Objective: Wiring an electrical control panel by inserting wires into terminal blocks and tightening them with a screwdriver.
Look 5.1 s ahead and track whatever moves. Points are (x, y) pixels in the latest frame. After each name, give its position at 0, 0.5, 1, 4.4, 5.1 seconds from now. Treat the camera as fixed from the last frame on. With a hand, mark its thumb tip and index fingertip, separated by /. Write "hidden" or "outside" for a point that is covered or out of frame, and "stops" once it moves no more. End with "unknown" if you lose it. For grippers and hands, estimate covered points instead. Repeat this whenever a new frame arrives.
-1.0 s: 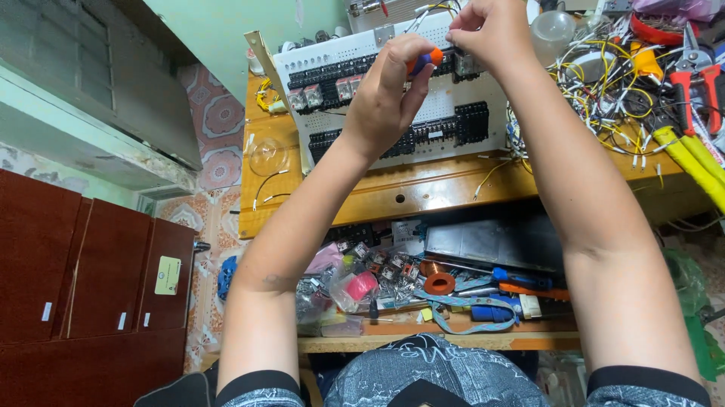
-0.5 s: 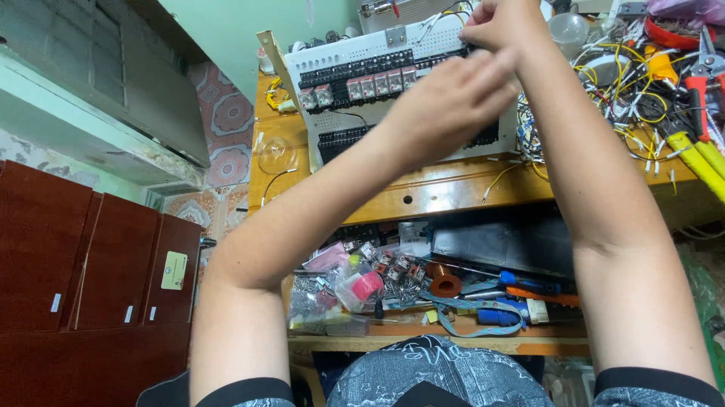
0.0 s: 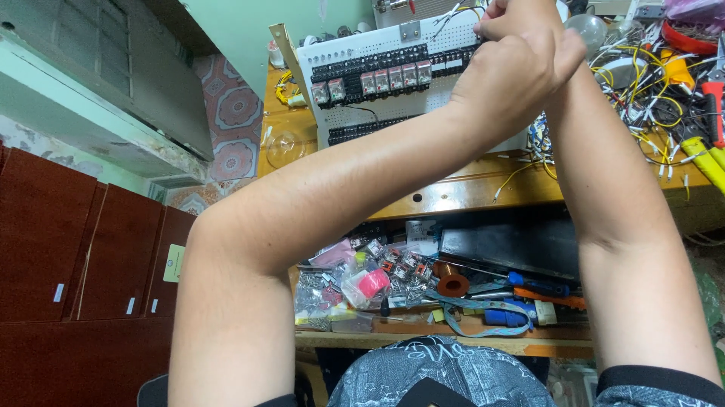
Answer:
screwdriver with orange and blue handle: (519, 48) (543, 44) hidden hidden (540, 31)
left hand: (534, 57)/(561, 38) (508, 69)/(579, 25) (488, 31)/(495, 24) (568, 3)/outside (527, 36)/(545, 5)

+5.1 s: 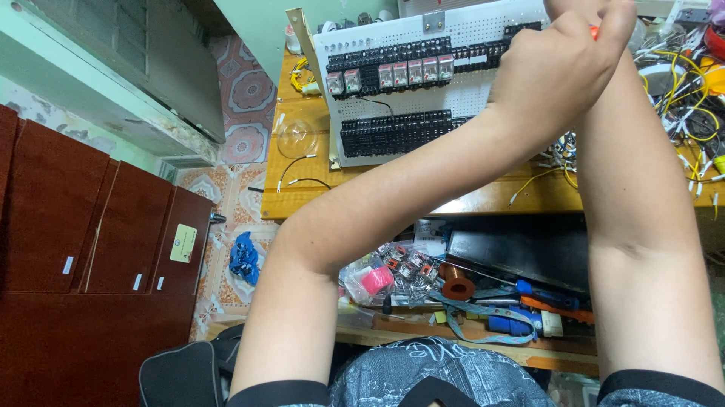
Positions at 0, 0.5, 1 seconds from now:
screwdriver with orange and blue handle: (594, 32) (442, 102) (443, 133)
left hand: (577, 36)/(604, 2) (411, 127)/(434, 112) (432, 156)/(445, 142)

